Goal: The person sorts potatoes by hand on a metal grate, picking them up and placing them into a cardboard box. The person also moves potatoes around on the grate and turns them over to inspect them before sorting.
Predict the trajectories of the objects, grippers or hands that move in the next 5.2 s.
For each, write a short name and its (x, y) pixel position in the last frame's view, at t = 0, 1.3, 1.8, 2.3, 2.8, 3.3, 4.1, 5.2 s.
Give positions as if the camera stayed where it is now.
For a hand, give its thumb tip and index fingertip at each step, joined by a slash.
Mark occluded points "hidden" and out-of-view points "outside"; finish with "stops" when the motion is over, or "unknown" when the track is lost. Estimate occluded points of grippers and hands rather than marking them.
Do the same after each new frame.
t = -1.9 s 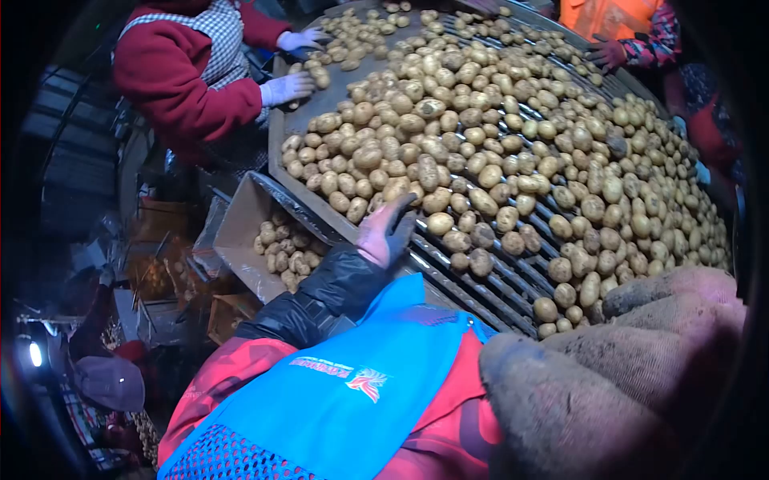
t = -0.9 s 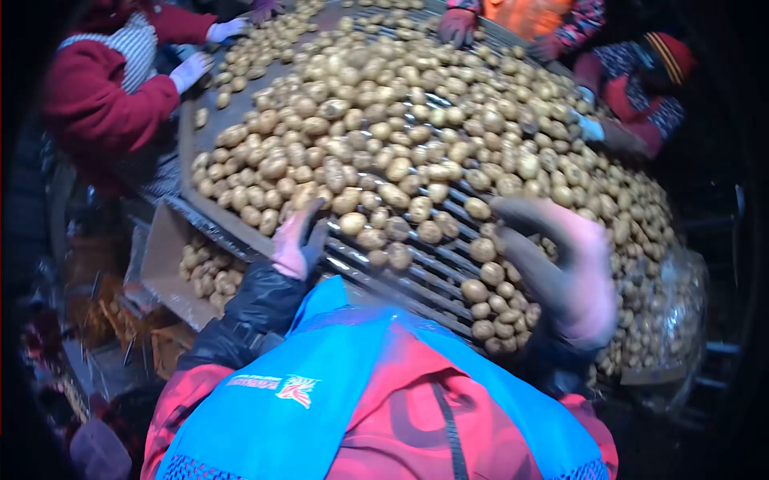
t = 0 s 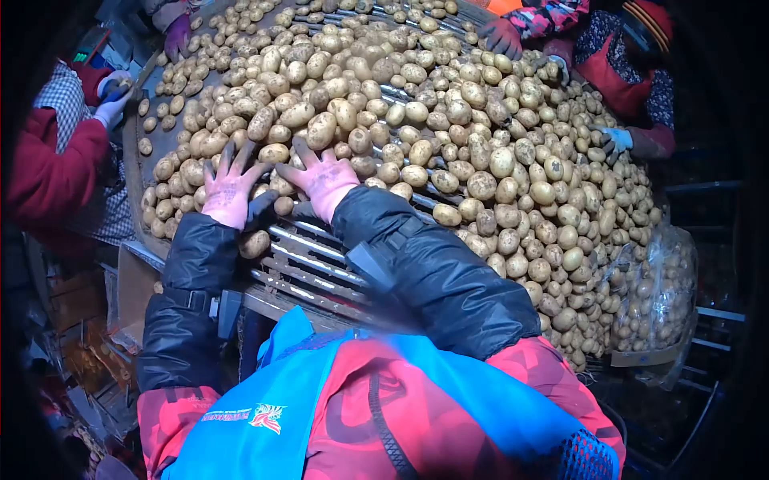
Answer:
handful of small potatoes: hidden (353, 268) (369, 304) (328, 254) (333, 256) (330, 264) (326, 278) (329, 272)
heap of loose potatoes: (373, 120) (351, 134) (363, 126) (349, 132) stops
left hand: (271, 196)/(267, 160) (331, 258)/(357, 251) (362, 303)/(382, 310) (315, 244)/(337, 240) (314, 237)/(346, 237) (314, 259)/(313, 260) (312, 243)/(345, 243) (323, 242)/(358, 249)
right hand: (297, 204)/(281, 167) (365, 179)/(371, 163) (398, 166)/(391, 126) (410, 165)/(407, 141) (368, 213)/(366, 195) (441, 147)/(442, 143) (335, 277)/(325, 252) (402, 79)/(402, 77)

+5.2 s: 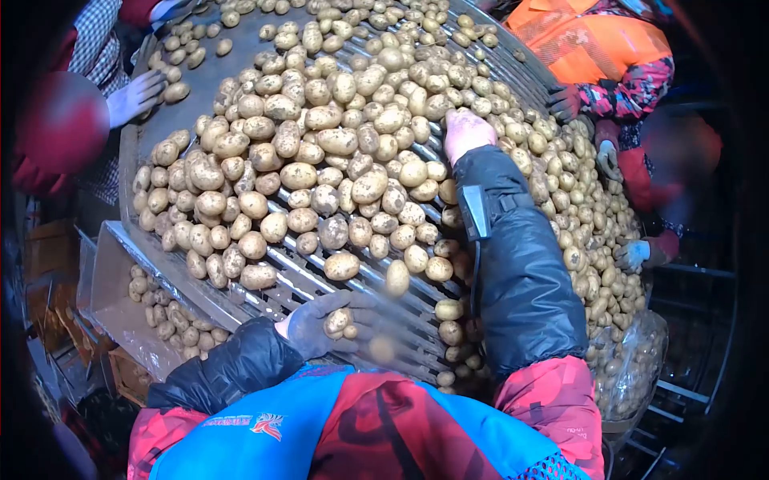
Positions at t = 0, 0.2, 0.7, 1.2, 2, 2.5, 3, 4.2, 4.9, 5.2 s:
handful of small potatoes: (340, 324) (339, 323) (339, 313) (338, 313) (311, 293) (196, 349) (92, 350) (189, 424) hidden hidden
pair of small potatoes: hidden hidden hidden hidden hidden hidden (414, 111) (270, 388) (228, 410) (201, 436)
left hand: (341, 294)/(372, 303) (341, 293)/(372, 301) (336, 290)/(365, 285) (337, 319)/(354, 281) (290, 261)/(328, 256) (168, 337)/(189, 308) (75, 353)/(81, 337) (173, 424)/(174, 407) (198, 408)/(210, 381) (184, 434)/(187, 412)
right hand: (454, 124)/(453, 120) (456, 131)/(454, 122) (433, 172)/(435, 140) (385, 115)/(376, 112) (343, 105)/(354, 95) (367, 129)/(373, 116) (410, 124)/(404, 111) (246, 370)/(242, 373) (213, 399)/(208, 387) (225, 386)/(215, 382)

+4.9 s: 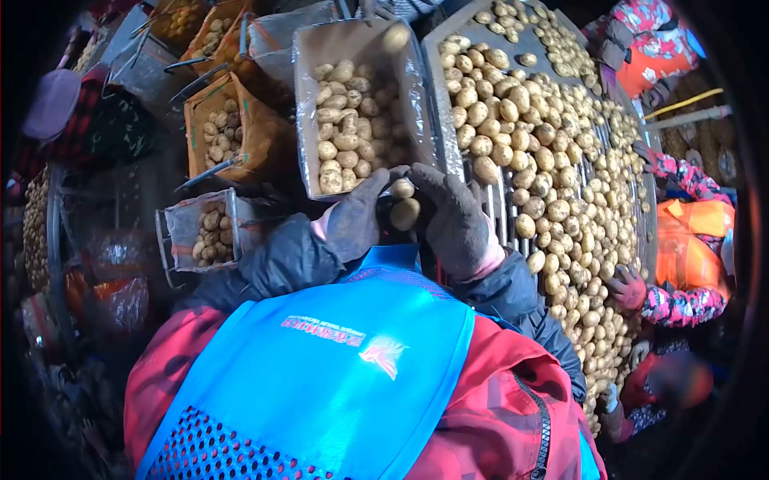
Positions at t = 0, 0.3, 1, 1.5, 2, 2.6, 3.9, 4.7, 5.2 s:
pair of small potatoes: (404, 204) (290, 198) hidden hidden hidden hidden hidden hidden hidden
heap of loose potatoes: (559, 174) (559, 174) (559, 174) (559, 174) (626, 171) (642, 207) (635, 223) (599, 200) (616, 181)
left hand: (383, 172)/(410, 173) (288, 174)/(307, 169) (341, 144)/(341, 115) (473, 242)/(498, 227) (493, 177)/(516, 149) (490, 169)/(511, 146) (487, 170)/(516, 148) (488, 167)/(515, 146) (490, 192)/(519, 165)
right hand: (441, 181)/(414, 173) (470, 187)/(430, 178) (528, 266)/(528, 255) (518, 273)/(559, 265) (546, 178)/(577, 161) (556, 297)/(593, 289) (568, 184)/(587, 173) (597, 220)/(597, 226) (584, 166)/(594, 164)

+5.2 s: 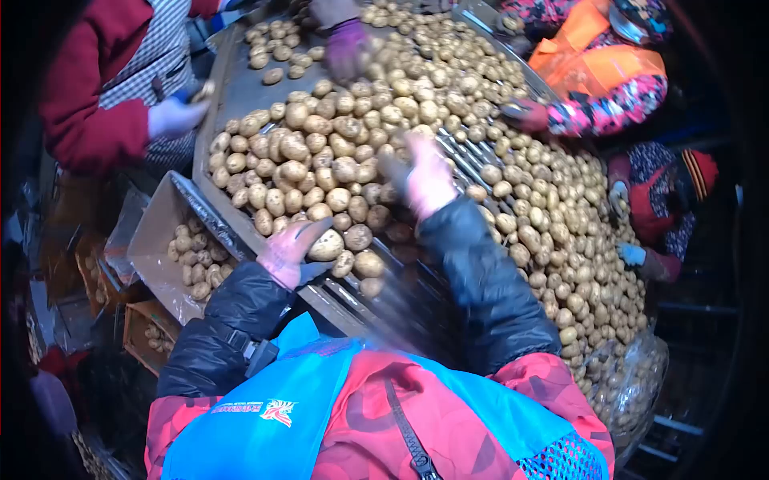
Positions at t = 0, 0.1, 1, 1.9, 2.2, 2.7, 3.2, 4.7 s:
large knobby potato: (324, 245) (322, 239) (236, 273) hidden hidden hidden hidden hidden
heap of loose potatoes: (421, 150) (407, 148) (322, 199) (322, 199) (322, 199) (432, 174) (441, 182) (450, 190)
left hand: (329, 265)/(329, 222) (329, 256)/(321, 213) (202, 269)/(234, 255) (130, 270)/(142, 259) (237, 196)/(236, 175) (336, 142)/(328, 108) (389, 297)/(413, 271) (453, 184)/(458, 180)
right hand: (385, 158)/(401, 135) (406, 145)/(417, 121) (293, 279)/(291, 240) (346, 306)/(342, 280) (405, 305)/(420, 274) (415, 309)/(431, 276) stops

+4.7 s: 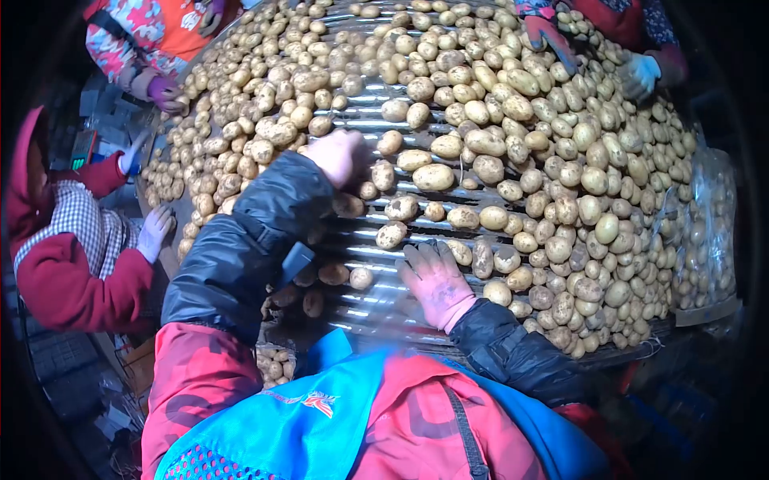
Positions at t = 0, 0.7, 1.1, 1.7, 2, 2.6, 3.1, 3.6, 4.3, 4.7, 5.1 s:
handful of small potatoes: hidden (321, 138) (344, 320) (335, 319) (332, 320) (325, 320) (333, 321) (338, 322) (325, 323) (314, 327) (313, 337)
oval yellow potato: hidden hidden hidden hidden hidden hidden hidden hidden (448, 142) (463, 176) hidden
heap of loose potatoes: (427, 108) (427, 108) (427, 108) (427, 108) (427, 108) (427, 108) (376, 157) (368, 176) (274, 241) stops
left hand: (355, 159)/(361, 148) (324, 149)/(328, 135) (327, 301)/(359, 290) (314, 301)/(350, 291) (312, 301)/(352, 292) (303, 297)/(344, 291) (315, 294)/(353, 293) (316, 293)/(357, 294) (302, 300)/(341, 288) (284, 308)/(317, 289) (284, 321)/(312, 301)
right hand: (405, 302)/(403, 263) (432, 254)/(433, 226) (453, 183)/(461, 174) (424, 203)/(426, 197) (425, 221)/(429, 212) (365, 195)/(365, 185) (420, 170)/(437, 129) (393, 257)/(378, 228) (449, 156)/(457, 134) (449, 198)/(462, 163) (441, 175)/(452, 141)

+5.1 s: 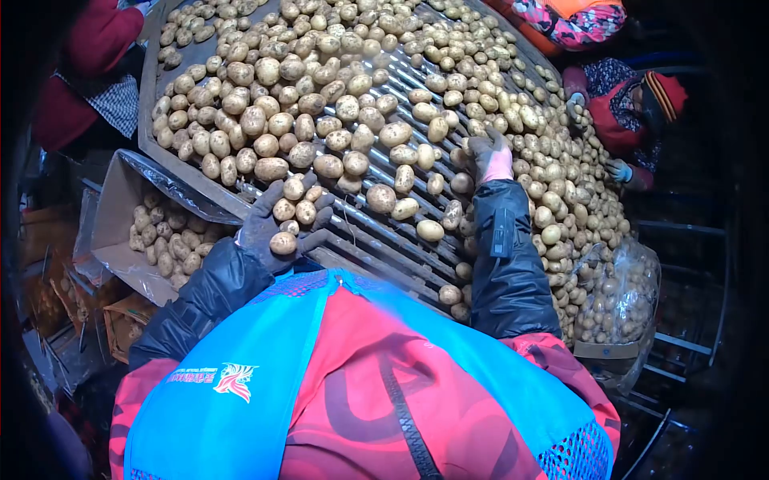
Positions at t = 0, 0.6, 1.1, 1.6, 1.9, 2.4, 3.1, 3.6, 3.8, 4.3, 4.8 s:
handful of small potatoes: (296, 212) (284, 221) (249, 232) (78, 259) hidden hidden hidden hidden hidden hidden hidden
brownish potato: hidden hidden hidden hidden hidden (239, 135) (149, 177) hidden hidden hidden hidden
heap of loose potatoes: (390, 120) (390, 120) (390, 120) (390, 120) (390, 120) (390, 120) (390, 120) (390, 120) (390, 120) (472, 178) (431, 167)
left hand: (279, 181)/(313, 177) (264, 192)/(300, 182) (219, 213)/(247, 194) (64, 266)/(67, 264) (80, 212)/(97, 186) (233, 156)/(230, 147) (153, 176)/(142, 165) (212, 204)/(194, 165) (332, 241)/(344, 201) (339, 154)/(341, 129) (365, 228)/(370, 181)
right hand: (458, 139)/(471, 126) (437, 163)/(447, 154) (261, 253)/(247, 211) (232, 269)/(213, 242) (284, 253)/(278, 225) (335, 263)/(335, 246) (335, 263)/(341, 252) (334, 265)/(342, 255) (337, 268)/(341, 253) (511, 314)/(546, 309) (450, 216)/(486, 194)

